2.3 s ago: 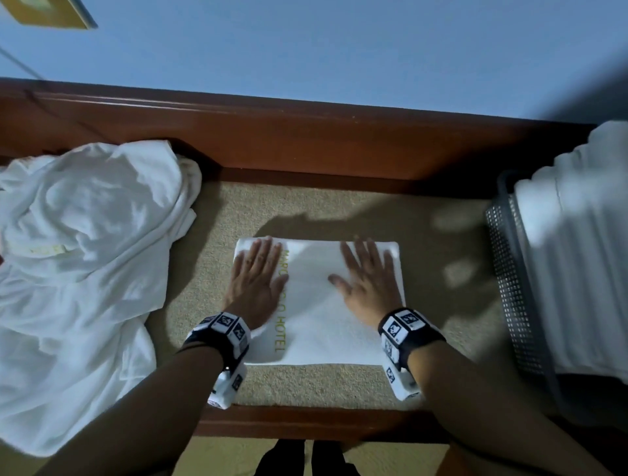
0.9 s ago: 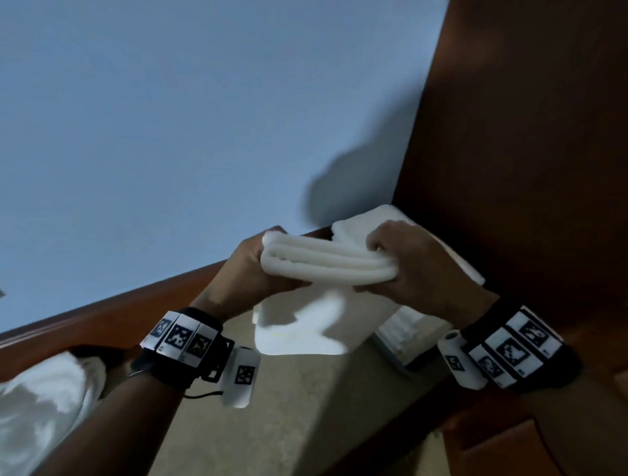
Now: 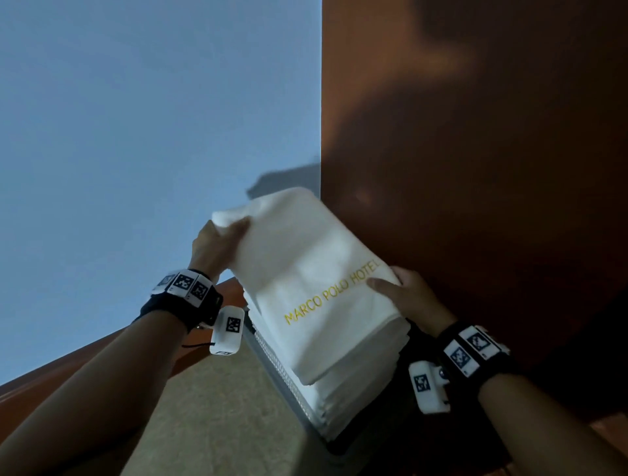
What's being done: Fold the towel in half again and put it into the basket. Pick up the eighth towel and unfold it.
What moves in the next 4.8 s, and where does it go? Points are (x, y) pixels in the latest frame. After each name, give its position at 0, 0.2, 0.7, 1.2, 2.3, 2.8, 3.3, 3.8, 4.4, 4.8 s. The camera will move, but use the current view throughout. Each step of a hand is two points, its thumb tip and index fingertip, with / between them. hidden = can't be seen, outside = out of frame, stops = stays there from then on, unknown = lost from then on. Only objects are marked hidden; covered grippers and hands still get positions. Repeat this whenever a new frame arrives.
white hotel towel with gold lettering: (306, 275) (315, 294) (316, 297) (322, 301) (324, 291) (324, 290) (307, 296) stops
left hand: (247, 215)/(238, 222) (261, 249)/(254, 267) (308, 309)/(308, 320) (314, 314)/(308, 329) (310, 324)/(304, 336) (308, 326)/(276, 311) (280, 300)/(269, 280) outside unknown
right hand: (368, 281)/(368, 278) (367, 289)/(367, 294) (372, 295)/(377, 300) (385, 306)/(389, 306) (388, 296)/(391, 295) (379, 301)/(391, 277) (329, 350)/(331, 316) (226, 458)/(224, 429) outside outside

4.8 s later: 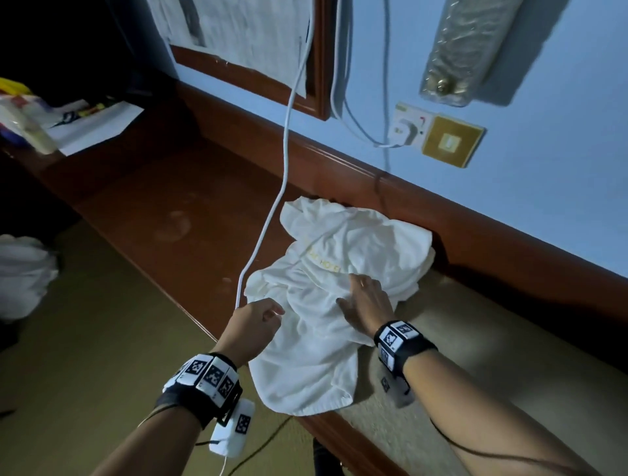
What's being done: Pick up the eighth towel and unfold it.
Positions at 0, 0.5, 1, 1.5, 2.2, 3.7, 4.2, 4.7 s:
white hotel towel with gold lettering: (329, 294) (333, 288) (569, 354) outside outside outside outside outside
left hand: (276, 316)/(284, 315) (314, 268)/(309, 240) (476, 312)/(457, 303) unknown
right hand: (342, 298)/(351, 282) (395, 233)/(389, 237) unknown

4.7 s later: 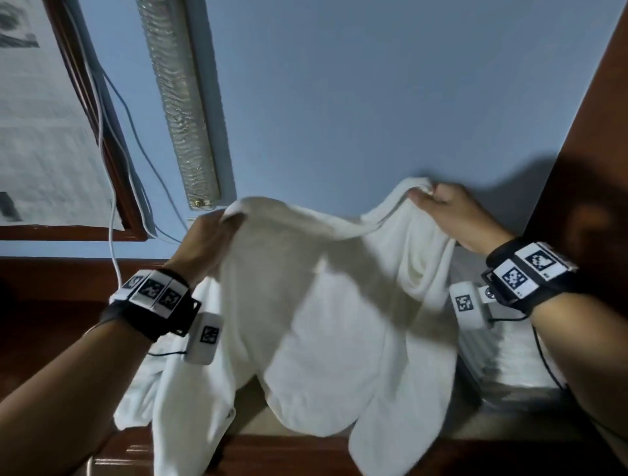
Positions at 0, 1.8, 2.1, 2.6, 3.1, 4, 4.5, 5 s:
white hotel towel with gold lettering: (324, 324) (310, 384) (314, 386) (315, 371) (314, 371) (285, 345) (282, 333) (273, 341)
left hand: (240, 215)/(243, 228) (224, 229)/(224, 245) (257, 228)/(259, 253) (282, 227)/(283, 244) (290, 245)/(302, 246) (153, 168)/(165, 179) (269, 154)/(281, 166) (236, 134)/(254, 137)
right hand: (404, 189)/(420, 211) (430, 274)/(425, 273) (383, 276)/(374, 276) (322, 255)/(311, 253) (298, 244)/(309, 246) (414, 334)/(428, 329) (344, 244)/(341, 235) (294, 299)/(303, 305)

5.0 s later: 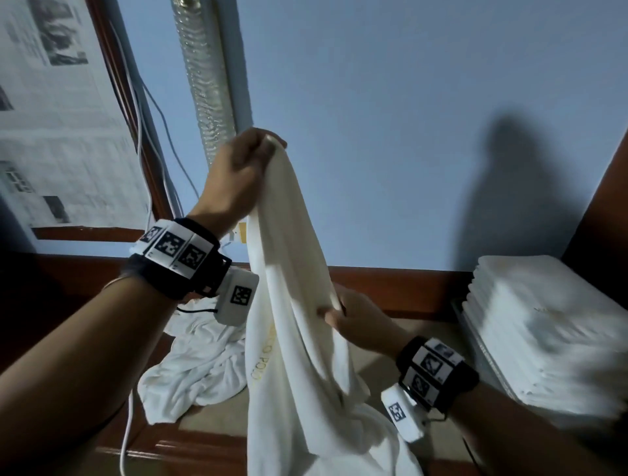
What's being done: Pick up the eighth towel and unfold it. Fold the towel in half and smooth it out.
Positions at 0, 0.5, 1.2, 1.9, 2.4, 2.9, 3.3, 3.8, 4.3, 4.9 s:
white hotel towel with gold lettering: (299, 353) (302, 352) (363, 277) (359, 289) (352, 302) (353, 294) (371, 315) (341, 329) (354, 338) (373, 307)
left hand: (267, 144)/(284, 147) (190, 172)/(203, 172) (186, 166)/(183, 165) (202, 177)/(197, 175) (186, 216)/(175, 219) (183, 176)/(178, 177) (318, 174)/(305, 154) (339, 222)/(324, 210) (314, 317)/(312, 313) (263, 204)/(264, 196)
right hand: (320, 309)/(330, 316) (441, 355)/(437, 346) (513, 158)/(523, 157) (510, 213)/(529, 203) (505, 202)/(520, 207) (538, 165)/(529, 158) (387, 175)/(384, 177) (345, 222)/(356, 208) (399, 212)/(402, 204) (443, 176)/(449, 175)

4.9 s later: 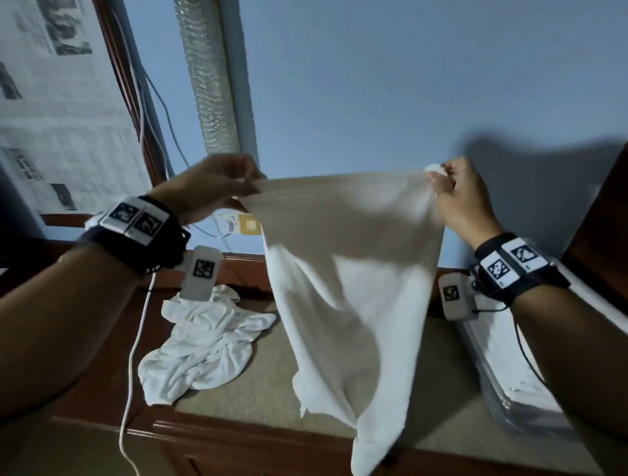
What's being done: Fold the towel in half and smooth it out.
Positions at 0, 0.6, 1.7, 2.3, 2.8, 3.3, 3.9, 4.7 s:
white hotel towel with gold lettering: (351, 299) (323, 275) (315, 435) (332, 398) stops
left hand: (252, 197)/(251, 189) (227, 140)/(220, 145) (259, 332)/(260, 321) (291, 329)/(288, 332) (297, 317)/(295, 318) (323, 351)/(321, 334) (284, 374)/(280, 362) (269, 465)/(268, 460)
right hand: (432, 173)/(440, 172) (453, 117)/(456, 127) (388, 327)/(398, 343) (378, 334)/(385, 339) (372, 321)/(376, 324) (340, 356)/(343, 338) (374, 374)/(381, 358) outside

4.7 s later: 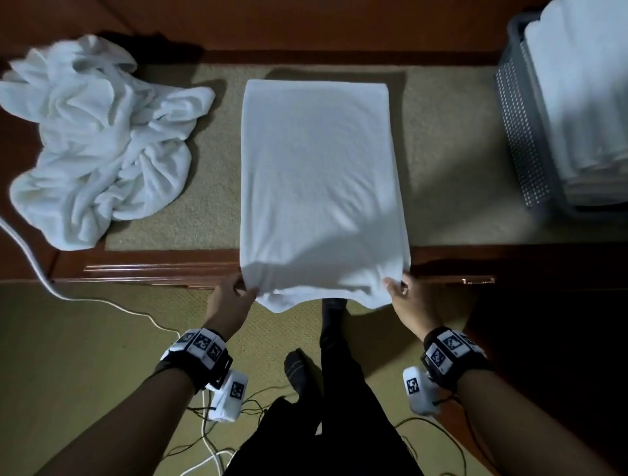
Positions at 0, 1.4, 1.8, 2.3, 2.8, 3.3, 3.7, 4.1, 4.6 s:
white hotel towel with gold lettering: (322, 201) (323, 249) (328, 268) (333, 274) (345, 302) (331, 277) (325, 270) (329, 267) (351, 270)
left hand: (256, 287)/(252, 281) (294, 381)/(295, 366) (301, 418)/(303, 395) (280, 450)/(276, 420) (302, 446)/(304, 430) (265, 450)/(270, 425) (263, 433)/(260, 417) (261, 430)/(254, 411) (197, 364)/(229, 349)
right hand: (385, 279)/(387, 287) (335, 377)/(359, 327) (376, 389)/(355, 358) (434, 415)/(419, 397) (393, 406)/(391, 390) (367, 369)/(365, 342) (366, 366)/(364, 358) (396, 380)/(398, 366) (495, 336)/(473, 322)

